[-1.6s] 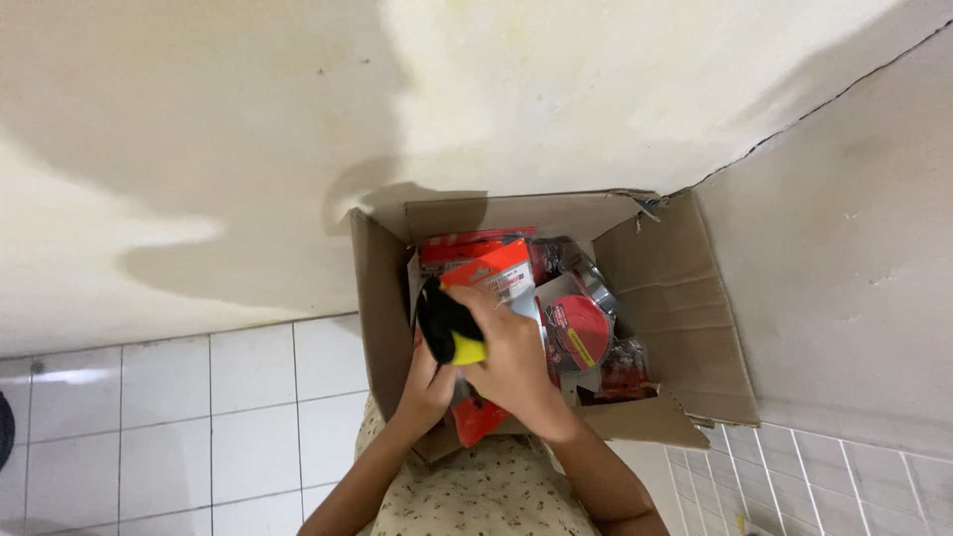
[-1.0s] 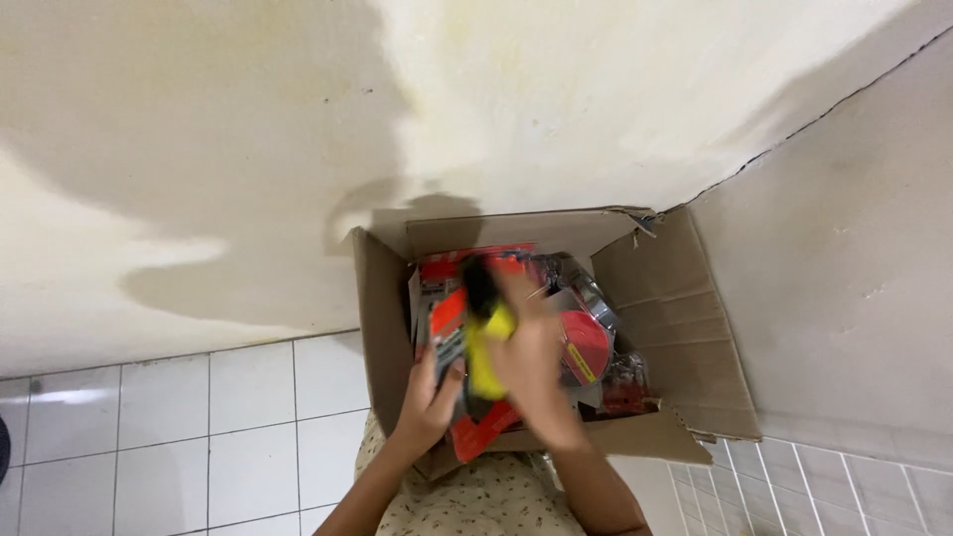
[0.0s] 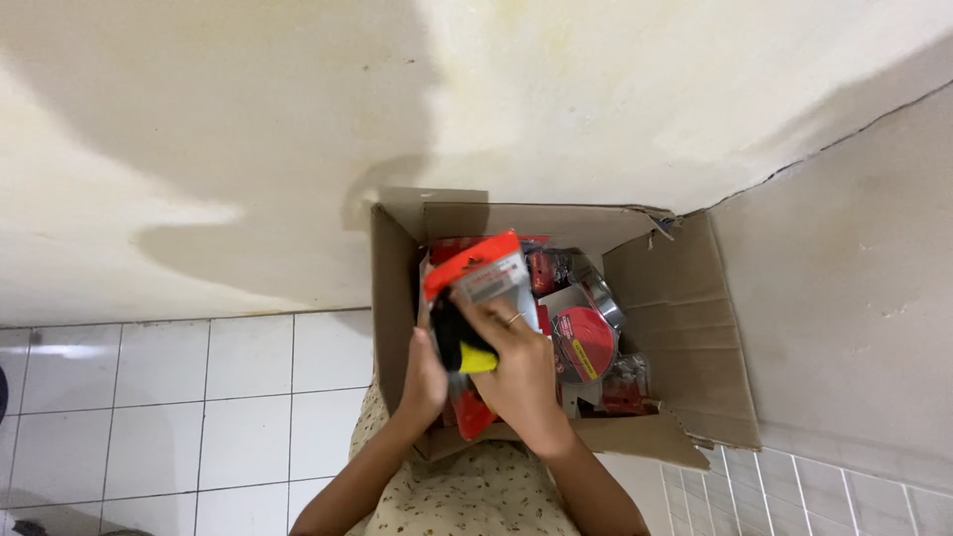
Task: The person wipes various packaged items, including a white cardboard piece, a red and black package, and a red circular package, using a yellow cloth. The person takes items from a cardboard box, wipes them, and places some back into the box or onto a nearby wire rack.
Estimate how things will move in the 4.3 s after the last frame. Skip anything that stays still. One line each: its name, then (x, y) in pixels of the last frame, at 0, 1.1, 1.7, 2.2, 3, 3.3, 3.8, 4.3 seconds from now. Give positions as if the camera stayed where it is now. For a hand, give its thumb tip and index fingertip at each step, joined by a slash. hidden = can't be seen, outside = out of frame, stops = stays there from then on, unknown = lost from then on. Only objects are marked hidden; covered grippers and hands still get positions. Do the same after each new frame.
yellow and black cloth: (460, 337) (478, 355) (463, 328) (493, 321) (514, 291) (473, 338) (534, 295) (512, 312)
red brake pad package with white cardboard back: (484, 331) (476, 338) (504, 356) (493, 361) (471, 335) (489, 334) (487, 355) (463, 326)
left hand: (419, 330)/(439, 291) (411, 333)/(438, 296) (469, 370)/(468, 330) (456, 349)/(460, 318) (430, 327)/(429, 287) (439, 320)/(437, 281) (446, 336)/(459, 301) (417, 312)/(419, 274)
right hand: (467, 341)/(457, 296) (476, 352)/(472, 323) (475, 338)/(477, 280) (482, 312)/(492, 268) (526, 305)/(527, 248) (481, 317)/(481, 281) (541, 291)/(550, 246) (510, 306)/(520, 264)

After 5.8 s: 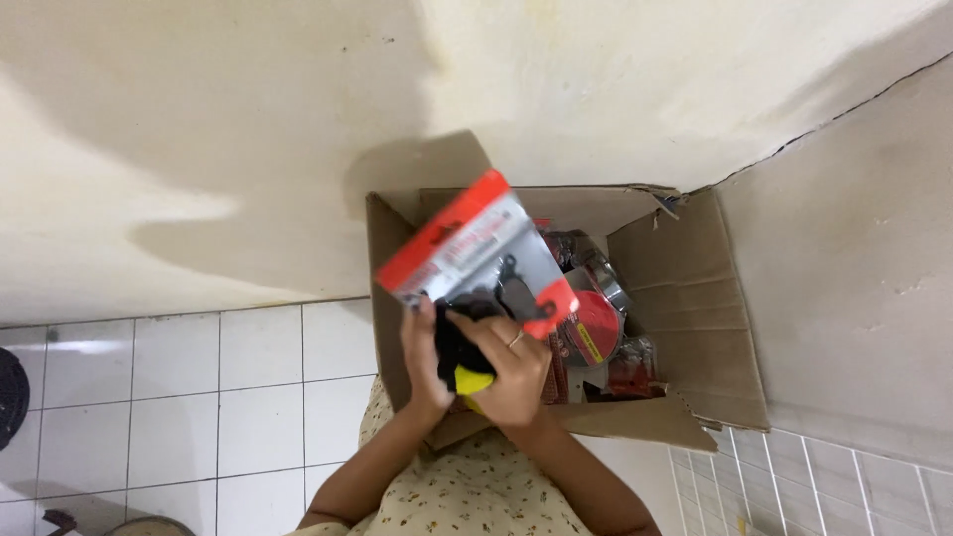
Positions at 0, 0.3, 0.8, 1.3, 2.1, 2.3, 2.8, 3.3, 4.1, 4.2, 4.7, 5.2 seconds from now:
yellow and black cloth: (465, 354) (480, 334) (477, 356) (511, 321) (529, 265) (476, 303) (530, 307) (542, 304) (463, 328) (468, 351) (467, 377) (436, 404)
red brake pad package with white cardboard back: (479, 277) (453, 277) (483, 317) (478, 335) (487, 334) (496, 314) (444, 319) (439, 311) (392, 299) (376, 295) (391, 292) (410, 304)
left hand: (424, 310)/(430, 288) (399, 311)/(414, 296) (439, 301)/(453, 294) (434, 309)/(442, 283) (450, 328)/(451, 290) (457, 322)/(451, 285) (394, 320)/(399, 304) (357, 320)/(422, 281) (337, 311)/(422, 234) (312, 318)/(403, 232) (329, 342)/(415, 226) (366, 359)/(421, 248)
right hand: (455, 345)/(456, 310) (485, 319)/(493, 287) (469, 359)/(475, 319) (491, 318)/(493, 294) (517, 262)/(527, 234) (475, 293)/(486, 255) (517, 296)/(526, 269) (522, 289)/(535, 257) (465, 330)/(453, 299) (467, 342)/(461, 312) (466, 378)/(454, 343) (412, 388)/(422, 358)

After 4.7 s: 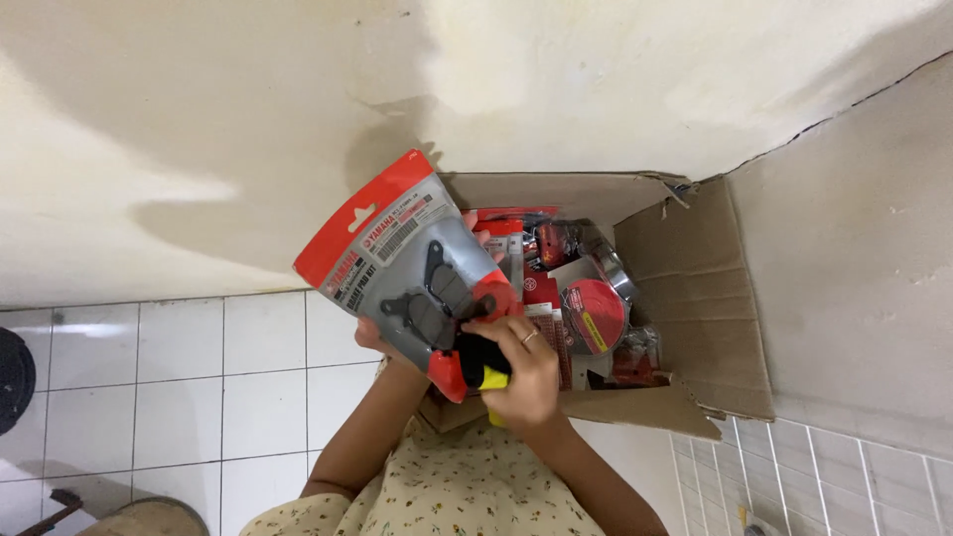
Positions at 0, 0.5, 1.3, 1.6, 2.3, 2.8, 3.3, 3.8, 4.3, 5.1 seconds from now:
yellow and black cloth: (482, 363) (455, 388) (483, 344) (486, 346) (496, 255) (503, 271) (483, 342) (529, 380) (556, 317) (524, 348)
red brake pad package with white cardboard back: (411, 277) (430, 289) (483, 313) (490, 310) (456, 326) (471, 328) (451, 269) (477, 266) (427, 251) (437, 267)
left hand: (351, 326)/(433, 212) (389, 343)/(439, 234) (447, 338)/(484, 308) (455, 350)/(493, 313) (437, 352)/(462, 303) (471, 373)/(468, 288) (462, 320)/(409, 225) (398, 289)/(446, 264) (369, 294)/(420, 252) (388, 287)/(446, 260)
right hand: (481, 365)/(471, 330) (430, 373)/(442, 342) (458, 328)/(470, 302) (448, 331)/(466, 298) (485, 237)/(497, 216) (498, 260)/(512, 236) (462, 378)/(487, 323) (544, 319)/(556, 289) (555, 313)/(569, 296) (502, 352)/(500, 344)

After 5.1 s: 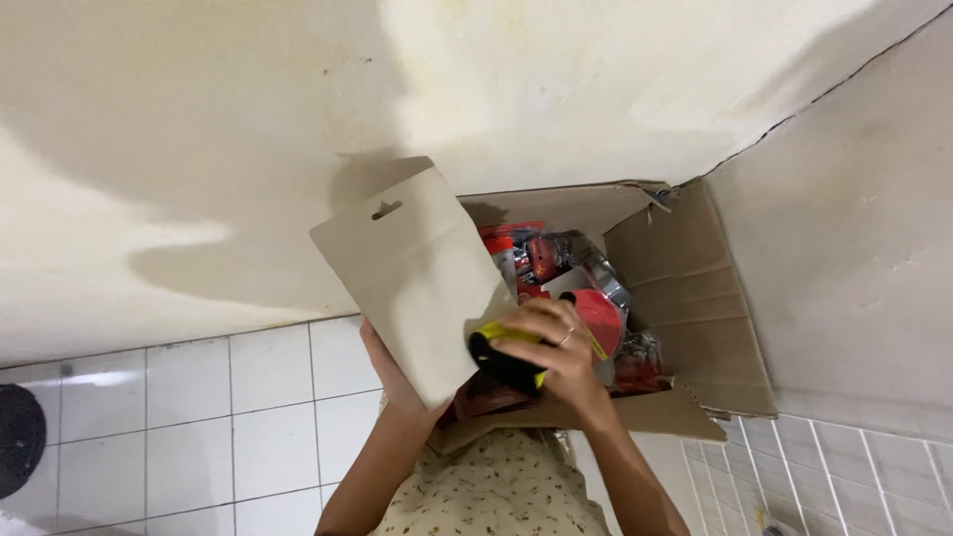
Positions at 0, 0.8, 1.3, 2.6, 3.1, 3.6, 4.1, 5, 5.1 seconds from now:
yellow and black cloth: (508, 359) (514, 319) (468, 380) (421, 348) (430, 340) (451, 330) (505, 273) (462, 296) (430, 335)
red brake pad package with white cardboard back: (417, 286) (427, 288) (442, 311) (482, 324) (486, 330) (477, 324) (475, 345) (469, 334) (469, 334)
left hand: (370, 309)/(426, 278) (375, 311)/(434, 281) (392, 352)/(444, 305) (429, 353)/(470, 324) (431, 330)/(463, 319) (434, 357)/(462, 319) (434, 369)/(448, 312) (412, 328)/(454, 307) (415, 324)/(455, 304)
right hand: (487, 364)/(484, 356) (495, 326)/(495, 303) (459, 358)/(470, 331) (409, 334)/(410, 314) (425, 316)/(438, 294) (440, 307)/(447, 279) (491, 268)/(499, 236) (466, 281)/(476, 252) (441, 301)/(442, 283)

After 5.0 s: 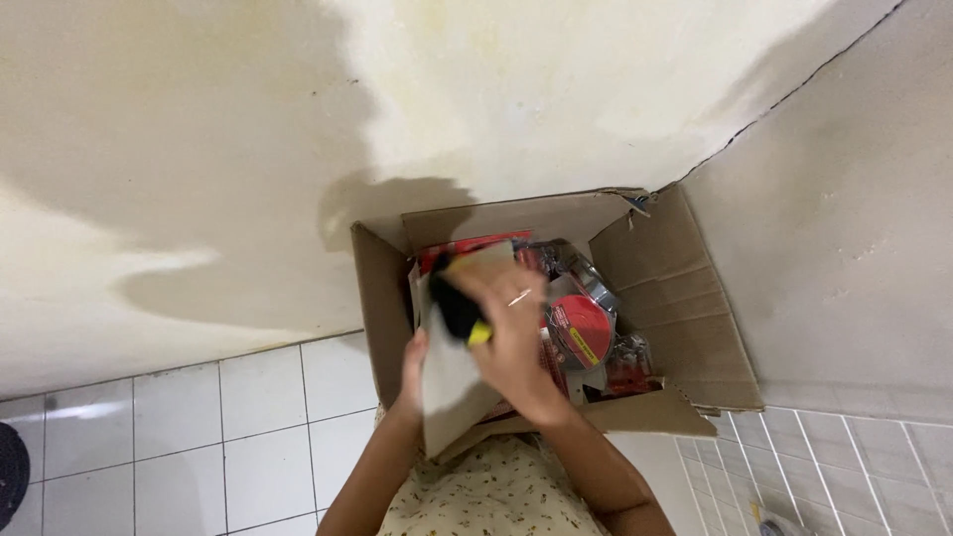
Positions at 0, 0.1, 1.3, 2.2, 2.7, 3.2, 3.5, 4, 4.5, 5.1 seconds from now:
yellow and black cloth: (459, 307) (429, 346) (484, 315) (437, 296) (459, 334) (489, 279) (447, 328) (467, 356) (446, 363) (478, 431)
red brake pad package with white cardboard back: (466, 345) (466, 346) (465, 363) (479, 345) (477, 330) (463, 351) (464, 337) (461, 330) (467, 316) (431, 305)
left hand: (410, 342)/(450, 320) (412, 337)/(451, 317) (435, 322)/(474, 325) (413, 304)/(456, 292) (429, 343)/(467, 312) (422, 371)/(460, 330) (418, 362)/(452, 329) (398, 357)/(454, 325) (374, 343)/(414, 301) (346, 324)/(387, 284)
right hand: (462, 292)/(471, 263) (438, 313)/(439, 294) (473, 313)/(470, 291) (439, 304)/(430, 263) (450, 322)/(455, 289) (460, 296)/(463, 264) (436, 326)/(434, 297) (451, 343)/(462, 319) (423, 363)/(452, 330) (474, 414)/(475, 390)

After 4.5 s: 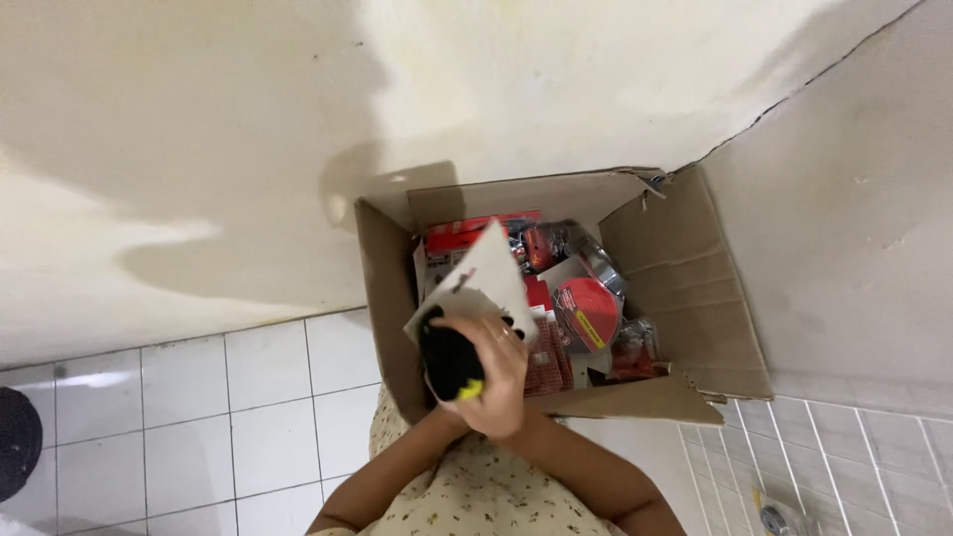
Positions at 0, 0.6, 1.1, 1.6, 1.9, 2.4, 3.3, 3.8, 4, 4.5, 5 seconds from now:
yellow and black cloth: (450, 360) (480, 428) (471, 396) (527, 292) (476, 318) (521, 263) (480, 399) (478, 336) (456, 305) (456, 313) (469, 260)
red brake pad package with white cardboard back: (472, 310) (435, 298) (462, 309) (464, 339) (488, 334) (463, 345) (431, 300) (442, 329) (488, 335) (456, 358) (464, 356)
left hand: (377, 335)/(419, 293) (349, 316)/(391, 276) (395, 331)/(431, 303) (420, 343)/(470, 319) (466, 355)/(492, 324) (460, 384)/(455, 348) (400, 337)/(440, 245) (363, 331)/(445, 279) (431, 334)/(472, 310) (414, 375)/(475, 348) (434, 363)/(480, 332)
right hand: (427, 360)/(457, 327) (477, 409)/(479, 386) (469, 391)/(469, 363) (499, 314)/(511, 287) (468, 310)/(466, 287) (506, 267)/(508, 250) (462, 384)/(466, 346) (490, 333)/(466, 300) (459, 313)/(457, 269) (453, 303)/(449, 264) (461, 271)/(466, 234)

